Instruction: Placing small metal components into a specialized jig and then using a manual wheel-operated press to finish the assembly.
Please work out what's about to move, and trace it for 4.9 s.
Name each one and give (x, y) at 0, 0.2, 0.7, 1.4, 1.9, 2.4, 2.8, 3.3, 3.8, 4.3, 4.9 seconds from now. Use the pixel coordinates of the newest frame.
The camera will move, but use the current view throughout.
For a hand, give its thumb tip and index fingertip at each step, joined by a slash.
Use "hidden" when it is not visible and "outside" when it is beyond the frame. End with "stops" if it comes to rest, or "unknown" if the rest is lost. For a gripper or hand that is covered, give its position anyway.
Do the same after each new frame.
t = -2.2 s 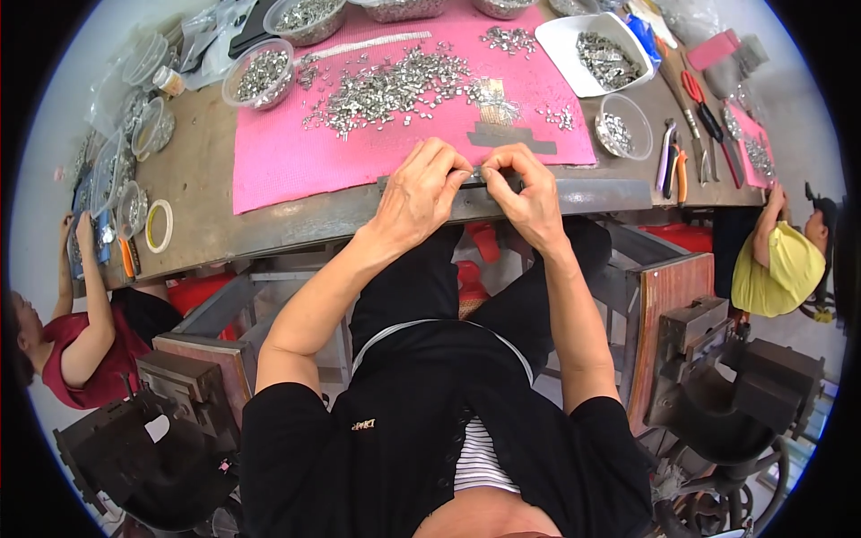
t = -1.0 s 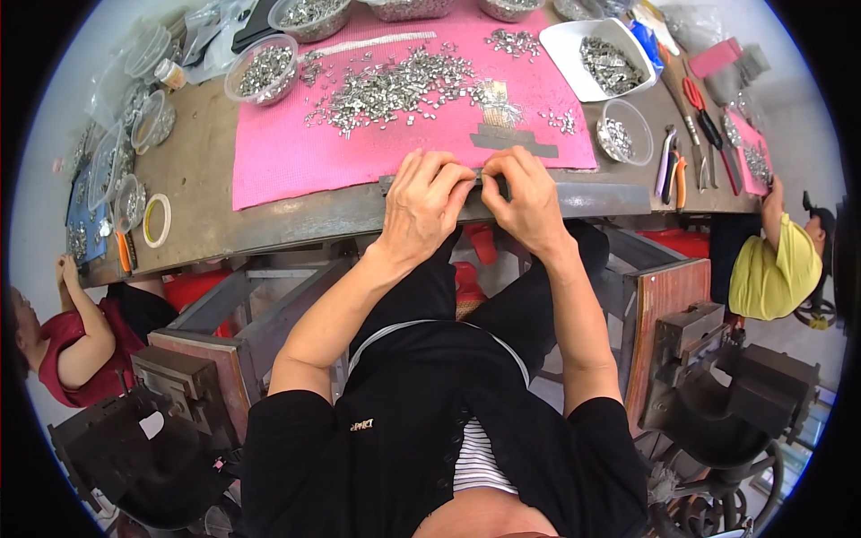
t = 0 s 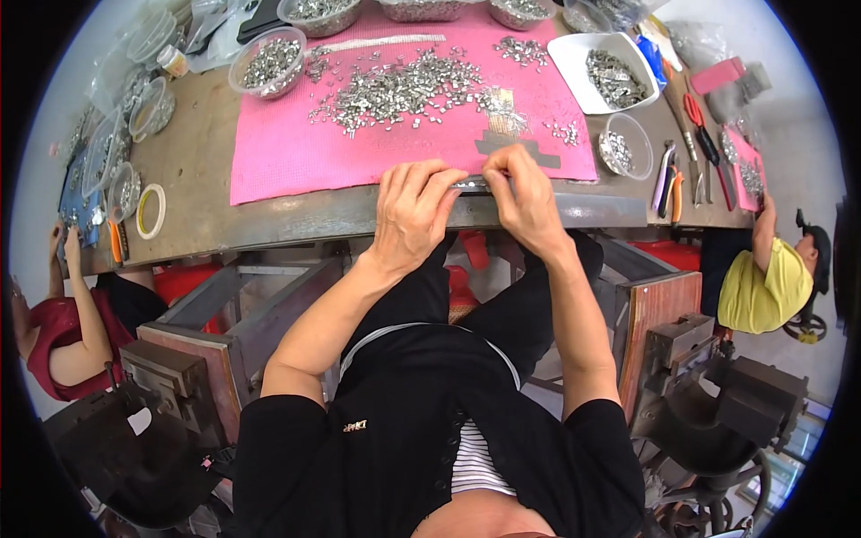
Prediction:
long dark steel jig: (461, 188) (463, 187) (461, 187) (464, 184) (441, 186) (441, 186) (441, 186) (441, 186) (441, 186) (441, 186) (433, 190)
left hand: (452, 192)/(460, 172) (454, 192)/(461, 172) (455, 193)/(461, 172) (452, 187)/(457, 169) (363, 122)/(368, 97) (357, 99)/(367, 80) (371, 100)/(377, 91) (390, 133)/(398, 120) (409, 144)/(407, 139) (397, 150)/(397, 142) (425, 186)/(422, 177)
right hand: (490, 170)/(495, 167) (488, 177)/(492, 173) (483, 180)/(487, 174) (485, 183)/(484, 174) (467, 118)/(462, 111) (387, 78)/(391, 72) (449, 122)/(451, 116) (472, 144)/(470, 136) (469, 146)/(472, 139) (475, 148)/(474, 140) (444, 182)/(444, 176)

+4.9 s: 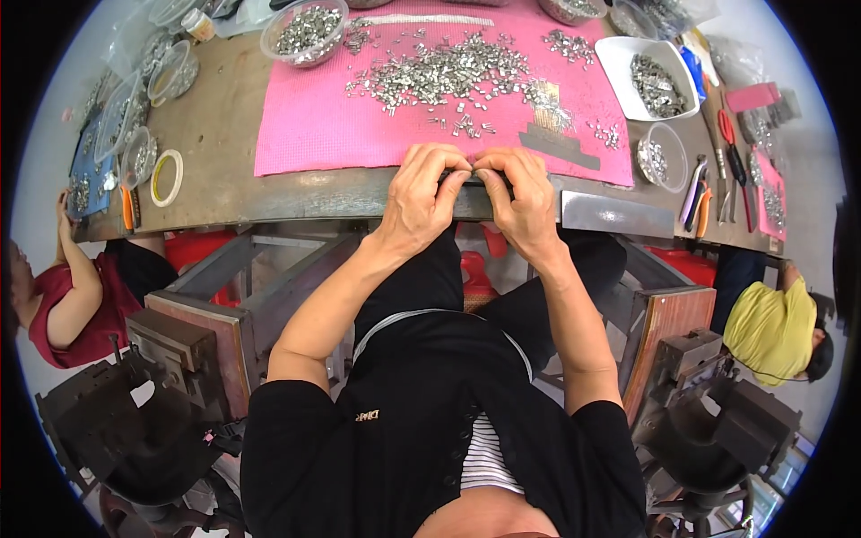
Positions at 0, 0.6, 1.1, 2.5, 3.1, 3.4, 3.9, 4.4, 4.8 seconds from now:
left hand: (462, 173)/(460, 163) (463, 175)/(462, 163) (461, 183)/(464, 161) (436, 115)/(434, 110) (476, 171)/(475, 164) (477, 174)/(474, 166) (477, 177)/(477, 168) (451, 136)/(456, 127) (452, 135)/(456, 127)
right hand: (482, 171)/(483, 165) (484, 175)/(486, 166) (487, 176)/(486, 166) (493, 139)/(501, 135) (498, 176)/(500, 169) (494, 177)/(496, 169) (492, 124)/(491, 112) (506, 166)/(507, 158) (502, 174)/(503, 168)

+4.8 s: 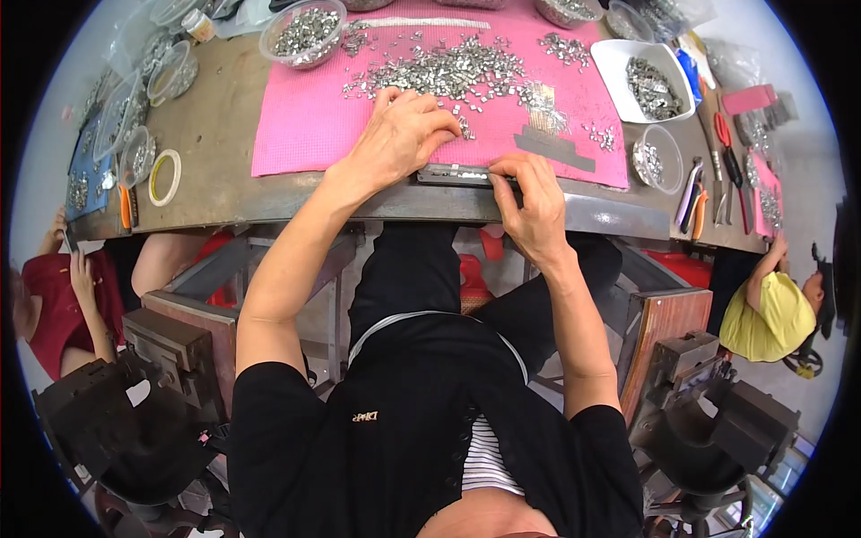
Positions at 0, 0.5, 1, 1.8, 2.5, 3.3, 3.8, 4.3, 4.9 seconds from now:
long dark steel jig: (470, 176) (467, 176) (483, 180) (489, 178) (484, 177) (675, 359) (680, 366) stops
large dark iron press handwheel: (697, 500) (697, 500) (697, 500) (697, 500) (697, 500) (697, 500) (697, 500) (716, 513) (704, 517)
left hand: (448, 137)/(452, 130) (444, 137)/(443, 131) (487, 172)/(486, 165) (483, 188)/(490, 166) (463, 191)/(455, 143) (680, 321)/(696, 311) (698, 356)/(707, 355) (652, 393)/(692, 357) unknown
right hand: (496, 177)/(498, 170) (480, 139)/(482, 131) (498, 139)/(501, 133) (511, 171)/(515, 166) (529, 199)/(539, 158) (656, 397)/(673, 400) (662, 381)/(669, 397) (636, 533)/(630, 537) outside

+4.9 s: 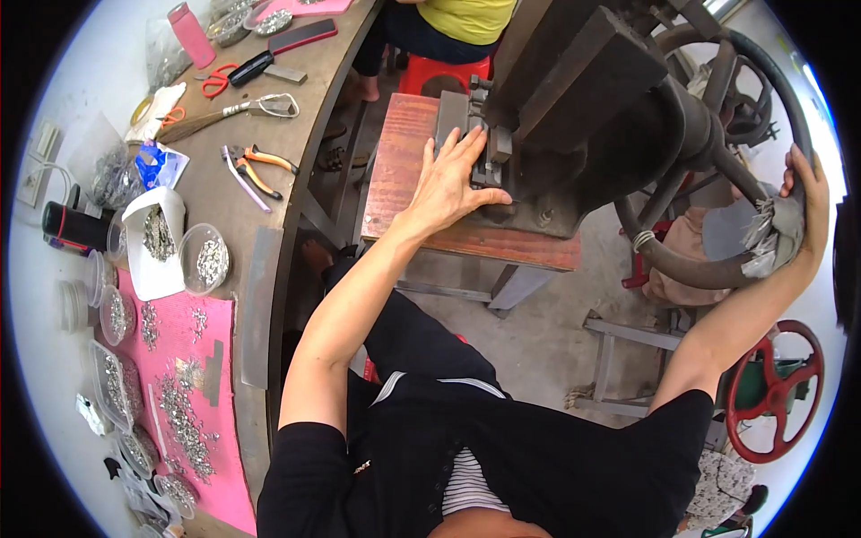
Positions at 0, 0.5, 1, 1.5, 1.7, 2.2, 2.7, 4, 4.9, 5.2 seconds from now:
long dark steel jig: (473, 159) (475, 151) (468, 151) (492, 177) (433, 206) (255, 398) (238, 410) (234, 419) stops
large dark iron press handwheel: (720, 148) (713, 147) (711, 141) (711, 143) (711, 172) stops
right hand: (790, 144)/(787, 157) (778, 170)/(780, 180) (765, 202)/(778, 203) (805, 157)/(817, 146) (555, 195)/(551, 139) (281, 356)/(249, 356) (258, 384)/(220, 374) (160, 291)/(148, 287) (223, 319)/(217, 318) (226, 327)/(220, 328)

